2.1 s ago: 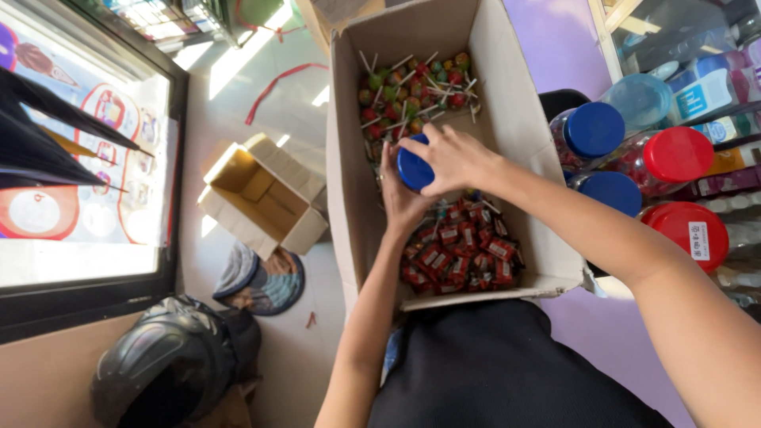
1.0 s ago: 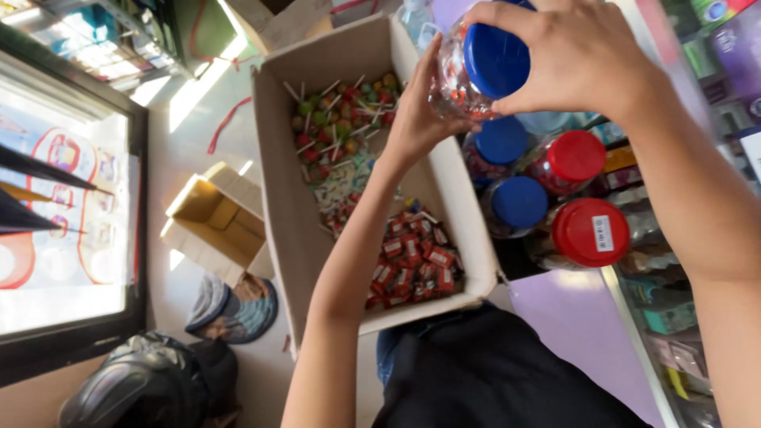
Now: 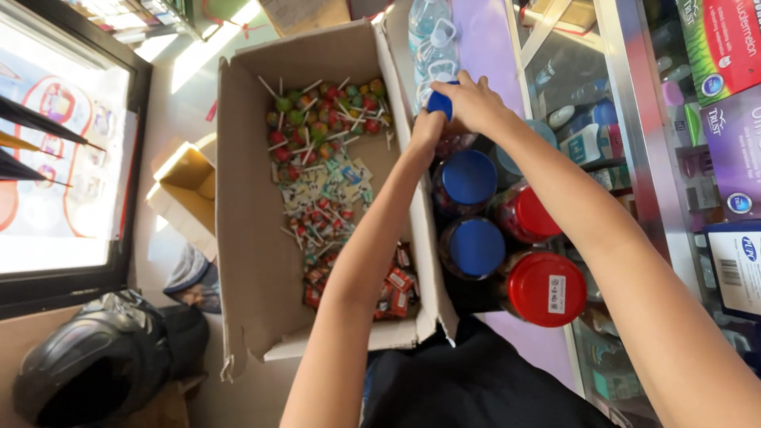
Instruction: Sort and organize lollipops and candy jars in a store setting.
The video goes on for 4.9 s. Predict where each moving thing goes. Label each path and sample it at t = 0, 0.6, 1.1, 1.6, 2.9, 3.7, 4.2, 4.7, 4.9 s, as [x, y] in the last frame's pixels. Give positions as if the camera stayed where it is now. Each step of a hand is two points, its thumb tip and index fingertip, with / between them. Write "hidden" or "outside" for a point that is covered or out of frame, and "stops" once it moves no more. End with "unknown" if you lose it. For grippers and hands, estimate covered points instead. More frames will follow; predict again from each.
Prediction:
left hand: [442, 117]/[445, 113] [437, 112]/[415, 92] [443, 160]/[460, 122] [474, 203]/[471, 163] [275, 288]/[265, 284] [271, 247]/[269, 235] [336, 196]/[346, 195] [430, 102]/[434, 98] [463, 63]/[468, 61]
right hand: [449, 132]/[432, 84] [494, 116]/[505, 76] [499, 148]/[518, 105] [486, 186]/[490, 160] [395, 309]/[394, 310] [313, 280]/[317, 279] [370, 257]/[370, 254] [462, 182]/[460, 182] [492, 140]/[488, 142]

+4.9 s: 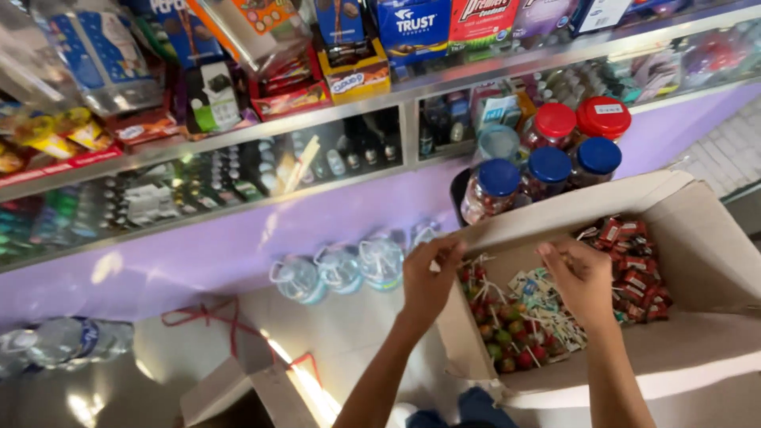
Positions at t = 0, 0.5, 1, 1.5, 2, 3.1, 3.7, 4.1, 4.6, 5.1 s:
large clear jar with orange label: [253, 26] [253, 26] outside outside outside [486, 67] [486, 84] [453, 187] [395, 239] [371, 261]
yellow lid with red handle: hidden outside outside outside [457, 14] [592, 216] [550, 234] [625, 265] [436, 387] [416, 371]
left hand: [462, 247]/[459, 244] [381, 145]/[383, 144] [344, 64]/[315, 42] [380, 52]/[355, 30] [431, 125]/[419, 61] [441, 182]/[471, 180] [428, 187]/[464, 200] [393, 223]/[429, 231] [341, 251]/[377, 250] [313, 269]/[350, 261]
right hand: [547, 246]/[542, 253] [434, 146]/[431, 141] [363, 14]/outside outside [469, 12]/outside [551, 197]/[579, 126] [538, 248]/[512, 172] [588, 270]/[600, 182] [439, 388]/[426, 334] [443, 308]/[435, 302]

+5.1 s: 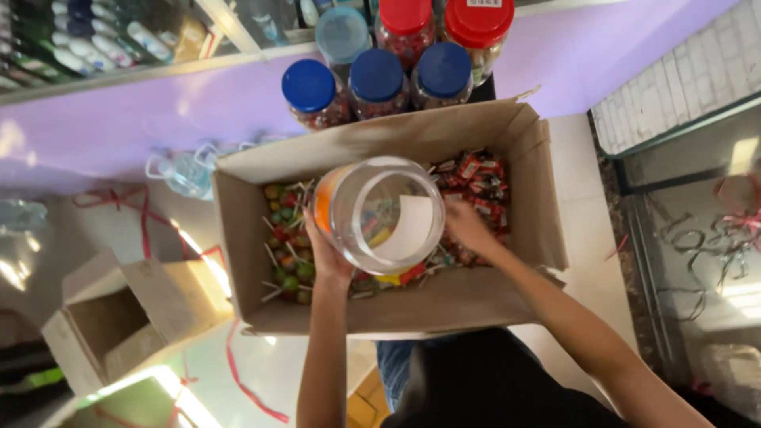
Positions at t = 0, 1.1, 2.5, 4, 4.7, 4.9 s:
large clear jar with orange label: [378, 214] [636, 131] [605, 221] [606, 227] [602, 225] [599, 226]
left hand: [306, 213]/[336, 192] [584, 169]/[571, 149] [627, 197]/[608, 260] [624, 200]/[604, 254] [617, 199]/[605, 247] [616, 200]/[603, 245]
right hand: [434, 215]/[424, 209] [677, 95]/[645, 66] [527, 182]/[515, 188] [550, 175]/[545, 184] [508, 201]/[495, 210] [514, 203]/[499, 207]

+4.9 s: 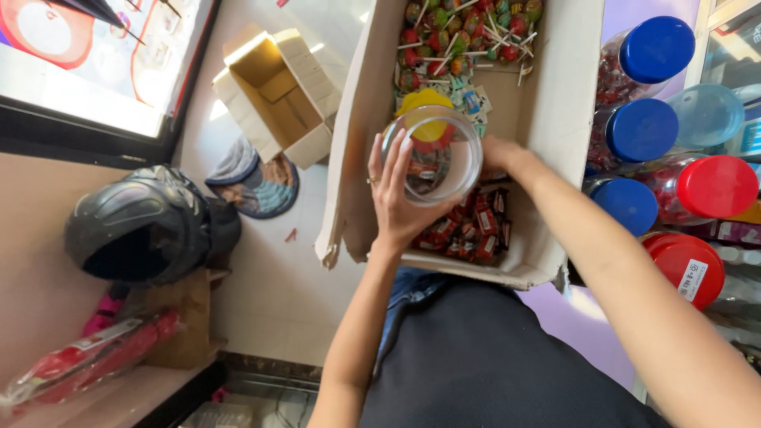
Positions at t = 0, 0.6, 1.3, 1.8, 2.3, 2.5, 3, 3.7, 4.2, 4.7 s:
large clear jar with orange label: [429, 156] [431, 155] [432, 146] [432, 148] [435, 150] [438, 150] [439, 148] [434, 143] stops
bunch of red wrapped candies: hidden [470, 147] [431, 142] [428, 145] [433, 151] [432, 151] hidden hidden hidden hidden
dark red wrapped candy: hidden hidden hidden hidden [500, 111] [490, 125] hidden hidden hidden hidden
red wrapped candies with white label: hidden hidden hidden hidden hidden hidden hidden [502, 119] [476, 125] hidden
left hand: [454, 191]/[408, 141] [458, 190]/[415, 139] [456, 181]/[426, 162] [458, 182]/[429, 161] [460, 185]/[429, 168] [462, 185]/[430, 172] [463, 183]/[426, 179] [459, 178]/[418, 183] [460, 178]/[419, 180] [457, 176]/[419, 176]
right hand: [471, 170]/[469, 157] [464, 151]/[461, 138] [476, 161]/[473, 149] [474, 172]/[476, 158] [504, 105]/[506, 102] [511, 102]/[514, 105] [479, 129]/[483, 128] [499, 122]/[509, 118] [492, 129]/[492, 124] [468, 180]/[464, 160]

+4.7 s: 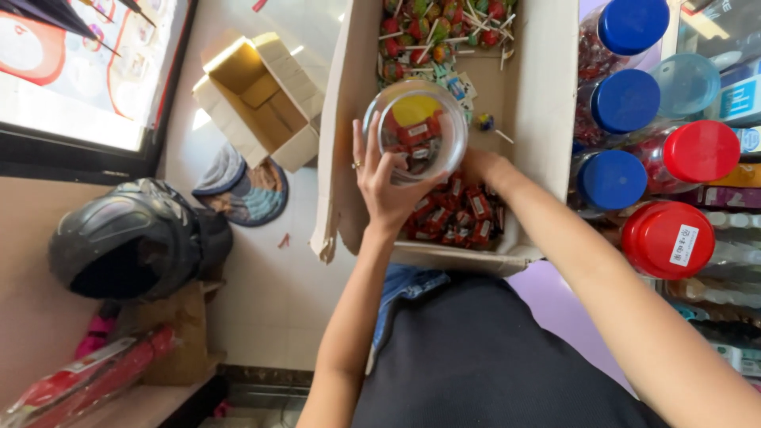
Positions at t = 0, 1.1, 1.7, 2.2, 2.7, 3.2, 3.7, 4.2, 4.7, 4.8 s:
bunch of red wrapped candies: hidden [495, 80] [456, 92] hidden hidden hidden hidden hidden hidden hidden
bunch of red wrapped candies: hidden hidden hidden hidden hidden hidden [500, 134] [500, 111] [484, 92] [486, 82]
right hand: [452, 173]/[447, 154] [496, 97]/[497, 94] [456, 114]/[456, 91] [477, 77]/[473, 84] [467, 175]/[462, 165] [462, 195]/[455, 184] [506, 142]/[501, 130] [508, 120]/[502, 106] [468, 102]/[472, 94] [469, 91]/[474, 85]

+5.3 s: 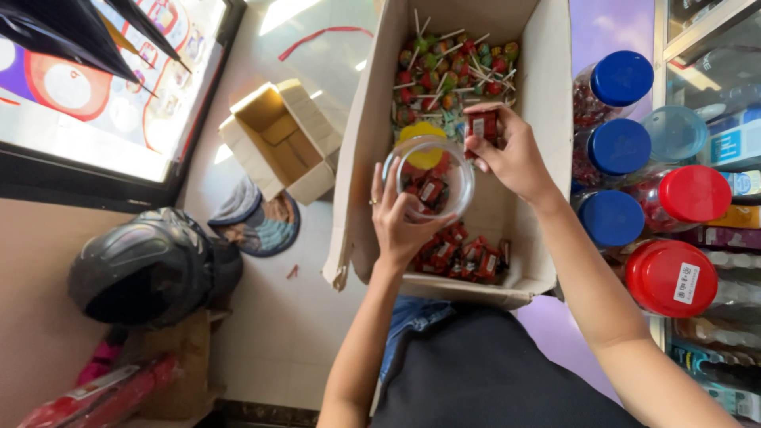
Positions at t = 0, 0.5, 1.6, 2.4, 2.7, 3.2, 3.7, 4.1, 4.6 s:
bunch of red wrapped candies: hidden hidden hidden hidden hidden [507, 121] [457, 127] [431, 153] [418, 182]
left hand: [450, 209]/[414, 208] [449, 205]/[412, 204] [440, 196]/[405, 199] stops
right hand: [464, 142]/[462, 125] [491, 127]/[485, 133] [451, 233]/[437, 207] [450, 218]/[439, 192] [460, 209]/[456, 198] [505, 133]/[509, 122] [442, 144]/[449, 125] [435, 159]/[433, 134] [460, 144]/[460, 148]

